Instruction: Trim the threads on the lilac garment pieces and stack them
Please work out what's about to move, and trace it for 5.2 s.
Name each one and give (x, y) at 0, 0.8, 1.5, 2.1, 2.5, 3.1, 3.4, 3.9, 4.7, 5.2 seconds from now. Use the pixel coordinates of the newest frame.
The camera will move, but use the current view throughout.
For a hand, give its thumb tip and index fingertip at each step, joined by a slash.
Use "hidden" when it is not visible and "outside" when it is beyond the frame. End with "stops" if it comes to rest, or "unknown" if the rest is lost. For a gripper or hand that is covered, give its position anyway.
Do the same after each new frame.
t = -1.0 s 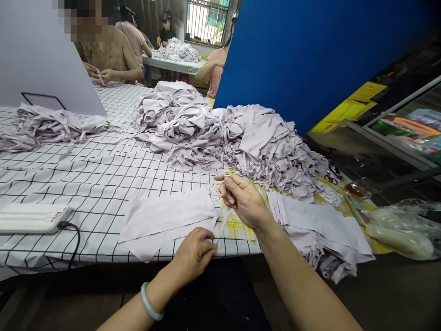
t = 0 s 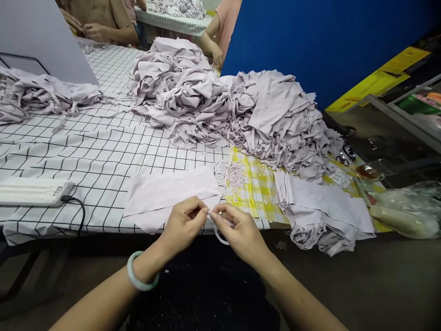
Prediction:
lilac strapped garment piece: (171, 195) (166, 188) (166, 188) (167, 187) (166, 187) (163, 191) (182, 199) (175, 198) (166, 199) (163, 197)
left hand: (209, 211)/(207, 221) (189, 195)/(192, 198) (189, 193)/(191, 197) (189, 194)/(191, 196) (189, 193)/(191, 196) (204, 194)/(208, 180) (162, 186)/(169, 176) (144, 244)/(158, 237) (154, 245)/(157, 248) (136, 217)/(142, 216)
right hand: (211, 217)/(212, 221) (196, 197)/(199, 201) (195, 194)/(199, 198) (196, 193)/(199, 196) (194, 194)/(195, 198) (218, 244)/(219, 239) (208, 266)/(203, 259) (154, 269)/(150, 278) (151, 181)/(152, 183) (142, 221)/(129, 213)

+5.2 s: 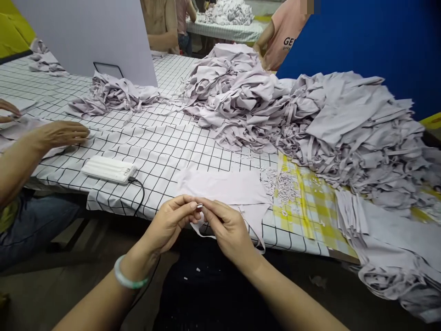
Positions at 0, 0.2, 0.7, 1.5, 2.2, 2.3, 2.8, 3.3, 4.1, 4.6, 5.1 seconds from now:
lilac strapped garment piece: (224, 189) (221, 189) (221, 189) (221, 187) (221, 186) (221, 186) (220, 186) (221, 187) (216, 190) (219, 188) outside
left hand: (199, 203)/(201, 204) (201, 215)/(200, 220) (207, 219)/(206, 225) (199, 197)/(203, 200) (200, 197)/(202, 201) (200, 197)/(202, 201) (201, 197)/(202, 201) (202, 196)/(202, 200) (188, 178)/(177, 174) (184, 179)/(181, 178) outside/(406, 235)
right hand: (203, 208)/(192, 198) (203, 218)/(193, 212) (210, 218)/(210, 228) (208, 202)/(206, 207) (208, 195)/(207, 200) (208, 195)/(207, 200) (209, 194)/(208, 199) (204, 196)/(205, 205) (258, 177)/(260, 177) (253, 171)/(251, 171) unknown

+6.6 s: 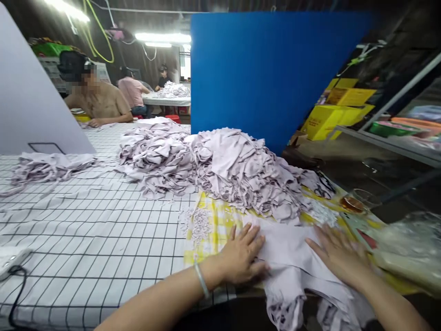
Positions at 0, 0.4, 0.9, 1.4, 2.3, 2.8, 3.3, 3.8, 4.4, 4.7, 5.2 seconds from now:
lilac strapped garment piece: hidden hidden (152, 183) (130, 192) (107, 272) (124, 240) (111, 238) (114, 236) (94, 286) (121, 242) (108, 261)
left hand: (269, 268)/(265, 235) (179, 226)/(185, 218) (145, 184)/(138, 174) (123, 198)/(132, 196) (58, 248)/(63, 255) (102, 265)/(107, 250) (63, 248)/(71, 246) (117, 244)/(114, 226) (41, 286)/(50, 275) (84, 252)/(82, 258) (45, 275)/(33, 281)
right hand: (308, 236)/(307, 223) (187, 187)/(185, 184) (165, 175)/(161, 166) (110, 234)/(111, 237) (145, 216)/(151, 218) (152, 249)/(152, 242) (141, 251)/(142, 245) (116, 227)/(112, 231) (151, 256)/(140, 262) (159, 237)/(154, 235) (165, 230)/(164, 227)

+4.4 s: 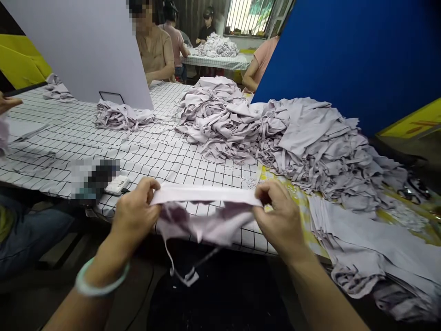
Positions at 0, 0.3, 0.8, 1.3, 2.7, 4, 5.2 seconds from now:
lilac strapped garment piece: (207, 211) (199, 188) (205, 198) (199, 198) (199, 191) (203, 187) (194, 184)
left hand: (160, 202)/(163, 196) (170, 188)/(170, 192) (153, 196)/(149, 198) (170, 186)/(163, 185) (242, 222)/(244, 222) (238, 207)/(238, 209) (207, 198)/(212, 196)
right hand: (258, 202)/(254, 203) (231, 192)/(228, 189) (254, 186)/(255, 182) (233, 189)/(234, 186) (280, 204)/(275, 206) (239, 208)/(233, 213) (211, 195)/(214, 201)

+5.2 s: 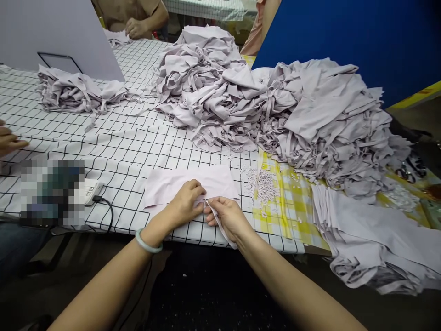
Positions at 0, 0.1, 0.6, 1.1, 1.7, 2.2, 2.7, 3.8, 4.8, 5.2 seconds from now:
lilac strapped garment piece: (185, 185) (184, 184) (181, 182) (183, 181) (183, 180) (191, 188) (196, 187) (198, 206) (193, 202) (198, 195)
left hand: (201, 200)/(206, 196) (199, 197)/(205, 197) (201, 191)/(202, 195) (201, 192)/(203, 196) (202, 192)/(204, 196) (202, 199)/(206, 182) (192, 203)/(187, 171) (165, 269)/(175, 247) (178, 236)/(181, 242) (176, 235)/(178, 241)
right hand: (206, 198)/(209, 204) (206, 198)/(209, 203) (209, 189)/(211, 193) (208, 190)/(210, 193) (207, 190)/(209, 193) (227, 219)/(229, 212) (237, 194)/(240, 198) (174, 269)/(158, 271) (191, 202)/(193, 196) (179, 228)/(167, 227)

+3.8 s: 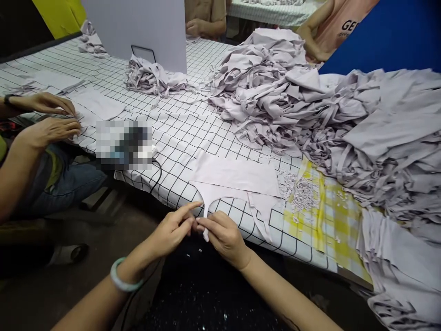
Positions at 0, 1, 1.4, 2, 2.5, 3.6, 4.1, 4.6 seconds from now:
lilac strapped garment piece: (236, 182) (229, 179) (236, 175) (232, 176) (238, 173) (239, 175) (240, 174) (235, 171)
left hand: (197, 222)/(205, 210) (211, 202)/(209, 210) (210, 201)/(207, 209) (209, 199)/(208, 208) (209, 179)/(211, 179) (217, 198)/(213, 201) (210, 184)/(218, 183) (212, 175)/(212, 178)
right hand: (204, 225)/(191, 221) (229, 178)/(231, 174) (213, 196)/(203, 191) (229, 149)/(221, 157) (208, 182)/(204, 199) (216, 202)/(213, 220) (222, 189)/(217, 197) (218, 176)/(214, 181)

